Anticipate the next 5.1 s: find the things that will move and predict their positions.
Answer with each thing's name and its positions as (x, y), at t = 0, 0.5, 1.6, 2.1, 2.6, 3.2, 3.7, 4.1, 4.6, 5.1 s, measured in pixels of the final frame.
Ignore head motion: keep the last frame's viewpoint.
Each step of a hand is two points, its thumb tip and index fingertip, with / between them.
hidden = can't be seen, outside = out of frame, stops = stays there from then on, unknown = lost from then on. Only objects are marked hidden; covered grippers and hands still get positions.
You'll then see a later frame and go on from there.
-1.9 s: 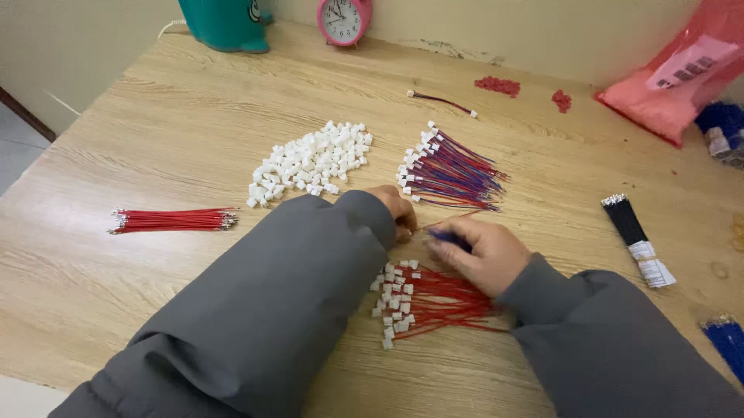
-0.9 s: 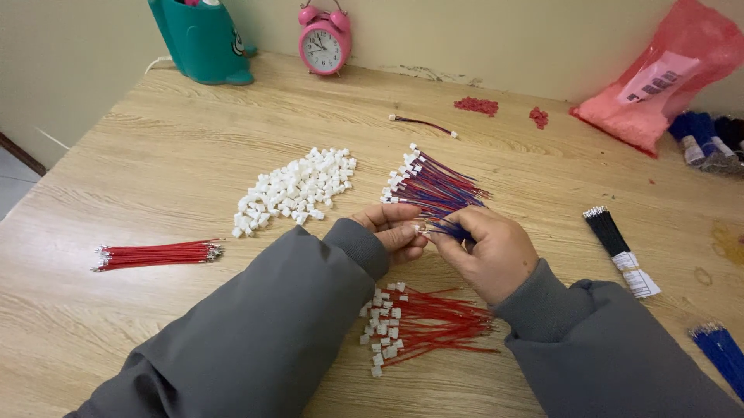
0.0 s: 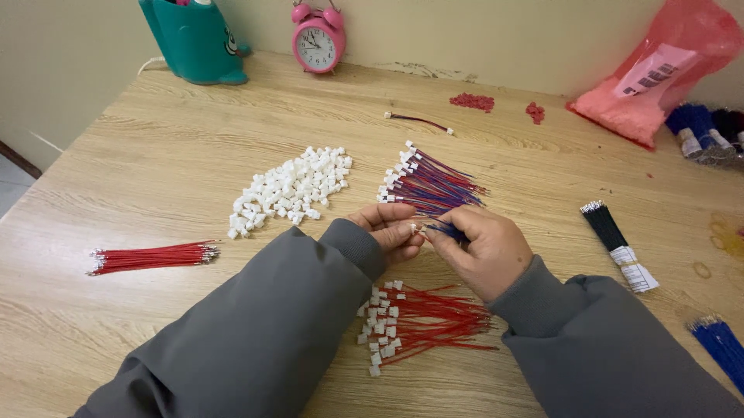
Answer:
small bunch of blue wires: (451, 231) (451, 233) (445, 216) (440, 240) (443, 238) (456, 230) (457, 222) (457, 235) stops
red wire with white connector: hidden hidden hidden (426, 275) (424, 281) (433, 246) (438, 254) (428, 244) stops
left hand: (409, 229)/(410, 214) (412, 230)/(411, 215) (405, 284)/(413, 256) (403, 261)/(408, 249) (411, 239)/(410, 231) (408, 235)/(411, 227) (408, 231)/(409, 229) (408, 233)/(411, 226) (402, 228)/(406, 213) (408, 235)/(409, 219)
right hand: (436, 231)/(434, 232) (438, 235)/(439, 235) (446, 223)/(444, 223) (430, 245)/(427, 254) (428, 243)/(424, 246) (431, 233)/(435, 232) (437, 222)/(435, 228) (431, 237)/(434, 235) stops

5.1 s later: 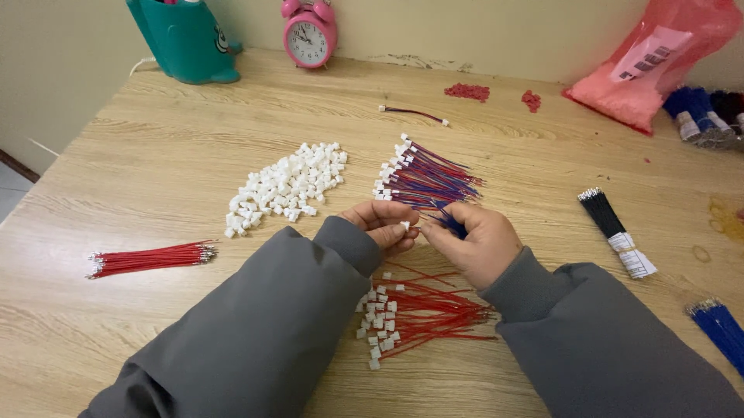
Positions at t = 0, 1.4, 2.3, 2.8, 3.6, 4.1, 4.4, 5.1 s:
small bunch of blue wires: (452, 224) (430, 221) (450, 227) (451, 226) (442, 226) (484, 188) (443, 212) (427, 237)
red wire with white connector: (425, 235) (436, 211) hidden hidden hidden hidden hidden hidden
left hand: (405, 227)/(406, 212) (390, 233)/(395, 218) (399, 225)/(405, 215) (404, 231)/(406, 212) (409, 235)/(409, 217) (384, 213)/(386, 188) (396, 279)/(398, 263) (403, 251)/(403, 234)
right hand: (430, 230)/(433, 227) (430, 223)/(422, 227) (428, 228)/(427, 226) (428, 230)/(426, 227) (424, 234)/(425, 230) (466, 183)/(452, 184) (438, 215)/(436, 214) (422, 238)/(417, 244)

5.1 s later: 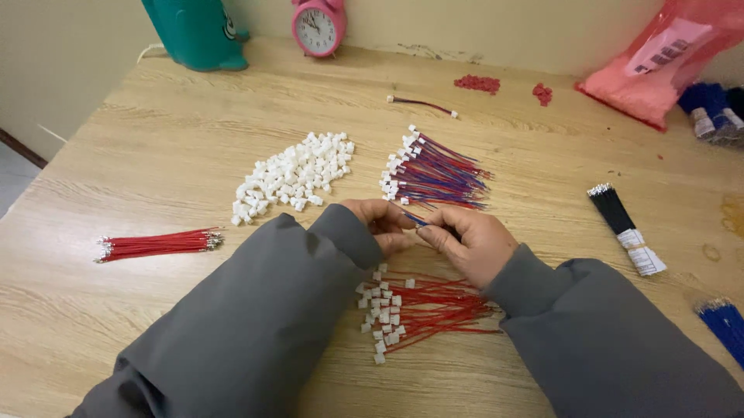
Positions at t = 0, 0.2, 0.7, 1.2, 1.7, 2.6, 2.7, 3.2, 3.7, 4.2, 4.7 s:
small bunch of blue wires: (432, 228) (433, 227) (436, 227) (453, 219) (455, 217) (451, 218) (450, 219) (451, 219) (439, 205) (426, 219) (434, 232)
red wire with white connector: (413, 235) (418, 234) (418, 230) (428, 228) (428, 229) (430, 229) (430, 229) (430, 227) (417, 223) hidden hidden
red wire with white connector: hidden hidden hidden hidden hidden hidden hidden hidden hidden (430, 277) (416, 239)
left hand: (409, 242)/(408, 225) (413, 235)/(409, 223) (416, 231)/(412, 227) (404, 215)/(409, 211) (406, 221)/(410, 212) (407, 218)/(410, 211) (405, 219)/(409, 210) (410, 215)/(413, 208) (390, 277)/(393, 252) (397, 257)/(401, 245) (406, 229)/(404, 225)
right hand: (428, 228)/(422, 235) (425, 229)/(423, 235) (420, 234)/(420, 236) (430, 225)/(429, 222) (432, 225)/(432, 221) (434, 223)/(435, 218) (433, 224)/(436, 220) (430, 217)/(428, 217) (442, 207)/(434, 217) (430, 227)/(431, 229) (422, 233)/(420, 235)

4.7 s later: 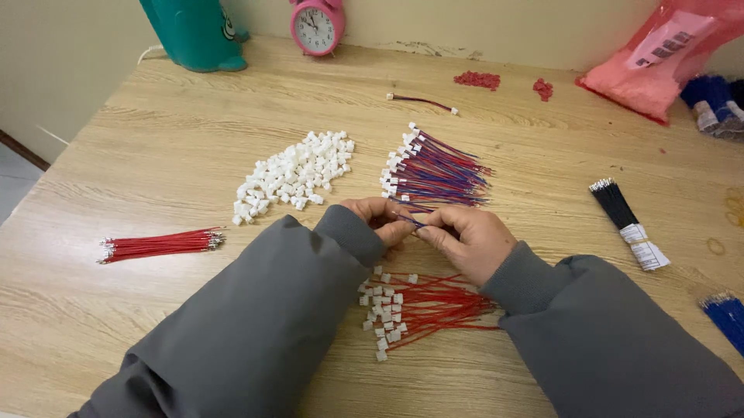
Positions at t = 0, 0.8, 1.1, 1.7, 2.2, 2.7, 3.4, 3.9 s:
small bunch of blue wires: (435, 229) (452, 220) (446, 219) (452, 191) (422, 216) (432, 222) (444, 221) (440, 223)
red wire with white connector: (417, 236) (428, 228) (428, 228) (436, 230) (414, 214) hidden hidden hidden
red wire with white connector: hidden hidden hidden hidden hidden (420, 251) (422, 233) (422, 234)
left hand: (407, 226)/(405, 222) (404, 221)/(412, 208) (405, 218)/(412, 209) (398, 208)/(401, 197) (376, 281)/(370, 270) (393, 246)/(397, 236) (399, 225)/(400, 215) (399, 222)/(401, 215)
right hand: (423, 230)/(421, 232) (428, 224)/(431, 225) (430, 224)/(433, 222) (443, 190)/(438, 195) (423, 224)/(423, 225) (420, 234)/(419, 232) (429, 229)/(428, 226) (427, 228)/(429, 226)

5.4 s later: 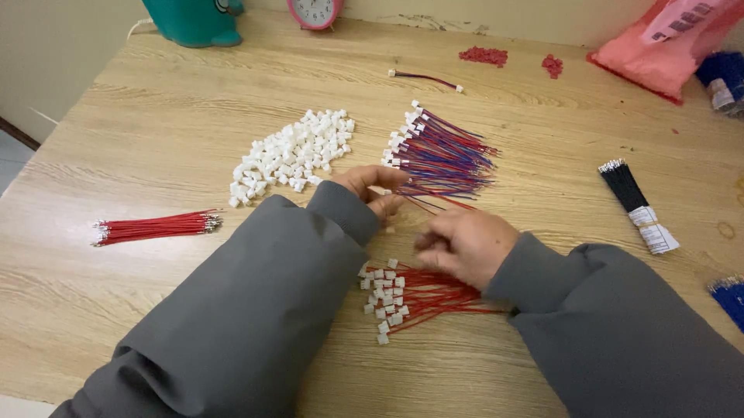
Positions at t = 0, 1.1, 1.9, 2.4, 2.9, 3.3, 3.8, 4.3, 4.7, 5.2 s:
small bunch of blue wires: hidden (431, 204) (443, 206) (447, 202) (450, 205) (450, 206) (447, 207) hidden hidden hidden
left hand: (402, 203)/(404, 181) (405, 206)/(403, 197) (408, 208)/(409, 195) (405, 206)/(407, 194) (404, 205)/(406, 193) (405, 203)/(407, 192) (410, 205)/(410, 194) (396, 191)/(391, 164) (411, 232)/(414, 208) (387, 217)/(394, 213)
right hand: (419, 256)/(421, 242) (436, 205)/(434, 205) (437, 202)/(434, 207) (435, 196)/(436, 199) (438, 204)/(437, 208) (437, 206)/(437, 206) (430, 205)/(432, 208) (418, 259)/(429, 249) (425, 240)/(431, 235) (534, 237)/(531, 237)

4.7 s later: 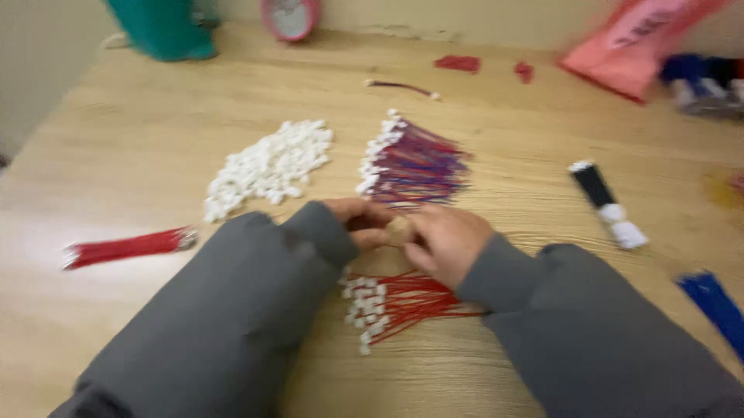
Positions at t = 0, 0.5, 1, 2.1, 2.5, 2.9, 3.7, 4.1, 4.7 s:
red wire with white connector: hidden (410, 249) (406, 241) (415, 243) (413, 246) (411, 248) (408, 251) (414, 250) (422, 227)
small bunch of blue wires: hidden hidden (723, 307) (736, 304) outside outside outside (729, 312) (475, 207)
left hand: (392, 240)/(394, 215) (369, 225)/(375, 221) (366, 222)/(373, 215) (383, 223)/(389, 217) (370, 224)/(378, 219) (371, 225)/(376, 218) (365, 223)/(372, 215) (374, 227)/(379, 218) (393, 220)/(397, 208)
right hand: (406, 247)/(411, 241) (508, 241)/(506, 240) (706, 318)/(740, 301) (741, 304)/outside outside outside outside (733, 307)/(712, 304) (470, 213)/(468, 225)

